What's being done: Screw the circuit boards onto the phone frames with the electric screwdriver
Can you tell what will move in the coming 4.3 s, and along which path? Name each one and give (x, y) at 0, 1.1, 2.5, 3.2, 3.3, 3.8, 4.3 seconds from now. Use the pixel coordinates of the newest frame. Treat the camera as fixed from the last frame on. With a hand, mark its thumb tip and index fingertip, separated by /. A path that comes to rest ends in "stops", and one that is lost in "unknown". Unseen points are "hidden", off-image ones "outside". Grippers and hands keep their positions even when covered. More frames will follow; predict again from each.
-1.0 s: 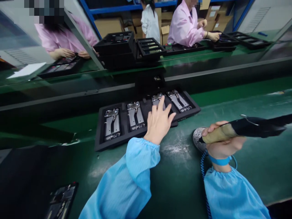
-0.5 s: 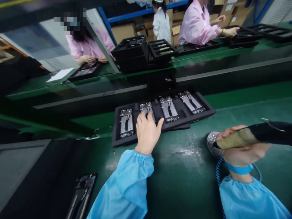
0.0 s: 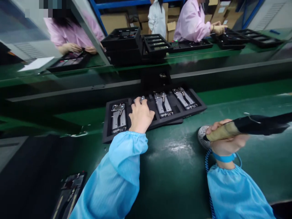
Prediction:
silver phone frame with circuit board: (142, 106) (178, 161) (182, 164) (183, 166) (183, 166) (191, 162) (187, 164)
black electric screwdriver with taped grip: (240, 126) (237, 127) (237, 127) (237, 127) (236, 126) (236, 124) (244, 134)
left hand: (149, 111)/(147, 101) (173, 152)/(173, 149) (175, 152)/(176, 147) (173, 156)/(175, 150) (173, 155)/(176, 148) (184, 151)/(188, 147) (184, 153)/(188, 149)
right hand: (245, 130)/(221, 124) (261, 138)/(221, 123) (247, 132)/(220, 123) (246, 132)/(220, 123) (245, 132)/(220, 123) (250, 131)/(219, 123) (258, 141)/(223, 128)

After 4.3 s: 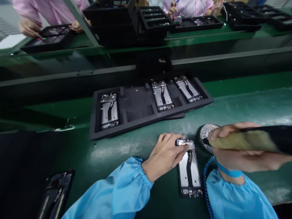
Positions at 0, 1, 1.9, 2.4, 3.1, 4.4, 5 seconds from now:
silver phone frame with circuit board: (189, 168) (190, 168) (190, 169) (189, 169) (191, 168) (189, 170) (163, 161)
black electric screwdriver with taped grip: (269, 139) (275, 132) (256, 129) (222, 140) (264, 127) hidden (263, 121)
left hand: (184, 151)/(188, 147) (185, 151)/(189, 147) (177, 154)/(183, 149) (178, 155)/(182, 151) (176, 154)/(182, 150) (178, 155)/(181, 151) (160, 174)/(160, 154)
right hand: (291, 151)/(238, 129) outside/(242, 125) (279, 139)/(237, 125) (237, 143)/(202, 134) (279, 130)/(236, 121) unknown

